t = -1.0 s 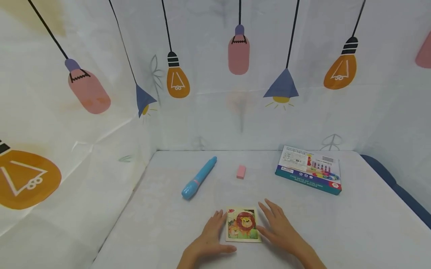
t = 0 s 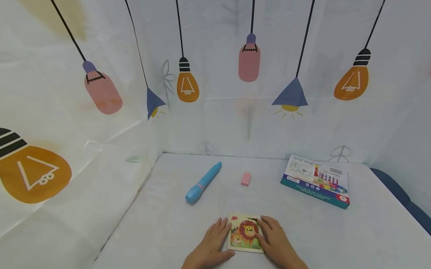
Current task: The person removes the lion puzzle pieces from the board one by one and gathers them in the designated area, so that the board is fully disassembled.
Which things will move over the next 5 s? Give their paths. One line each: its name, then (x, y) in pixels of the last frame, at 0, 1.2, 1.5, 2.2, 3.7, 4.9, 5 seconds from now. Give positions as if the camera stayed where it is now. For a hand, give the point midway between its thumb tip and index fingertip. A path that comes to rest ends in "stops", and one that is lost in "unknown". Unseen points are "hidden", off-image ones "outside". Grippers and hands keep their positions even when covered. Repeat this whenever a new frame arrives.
lion puzzle piece with dark green corner: (254, 223) (254, 223) (254, 223) (255, 222) (253, 220) (287, 211) (289, 212)
right hand: (257, 231) (256, 229) (256, 230) (256, 229) (258, 224) (292, 211) (295, 212)

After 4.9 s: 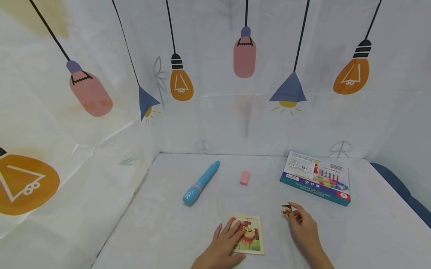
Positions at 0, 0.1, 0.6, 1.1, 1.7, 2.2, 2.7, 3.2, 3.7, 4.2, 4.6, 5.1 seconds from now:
right hand: (292, 211) (295, 212) (299, 216) (295, 218) (285, 217) (255, 226) (247, 231) (249, 231) (250, 230) (250, 230) (248, 228) (253, 225)

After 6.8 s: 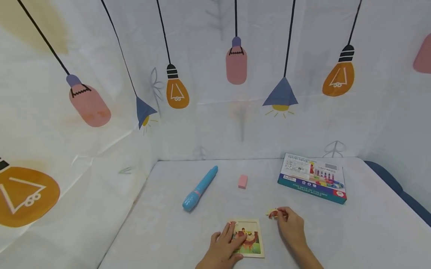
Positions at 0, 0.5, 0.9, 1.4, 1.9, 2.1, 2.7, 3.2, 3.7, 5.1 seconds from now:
right hand: (281, 214) (284, 216) (278, 222) (280, 222) (279, 221) (279, 221) (268, 221) (254, 227) (243, 232) (238, 236)

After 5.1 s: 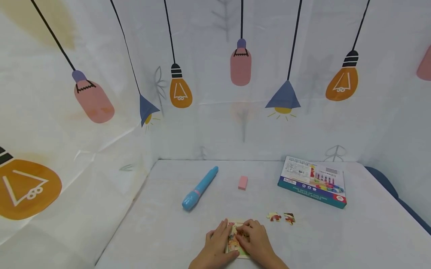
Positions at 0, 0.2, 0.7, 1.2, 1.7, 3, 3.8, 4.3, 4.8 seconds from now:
cream puzzle piece with red mark: (234, 226) (233, 227) (233, 230) (233, 229) (234, 229) (235, 227) (247, 218) (253, 216) (256, 215)
right hand: (237, 237) (236, 238) (233, 241) (232, 241) (234, 242) (241, 233) (252, 223) (258, 221) (262, 220)

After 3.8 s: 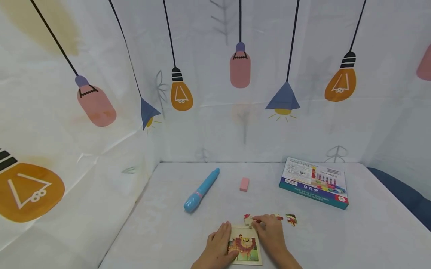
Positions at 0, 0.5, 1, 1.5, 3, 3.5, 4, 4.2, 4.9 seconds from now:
cream puzzle piece with red mark: (249, 220) (255, 217) (258, 216) stops
right hand: (254, 224) (260, 222) (264, 221) (259, 224) (261, 226) (245, 240) (242, 250) stops

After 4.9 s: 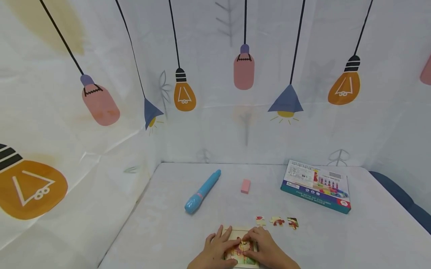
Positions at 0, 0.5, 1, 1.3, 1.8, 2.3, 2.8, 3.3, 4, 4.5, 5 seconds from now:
puzzle piece with lion's face: (246, 245) (247, 245) (247, 243) (247, 243) (248, 244) (265, 234) (281, 226) (293, 230) (297, 235) stops
right hand: (243, 250) (243, 250) (243, 249) (243, 249) (247, 245) (263, 234) (280, 225) (293, 229) (297, 236) (299, 240) (299, 240)

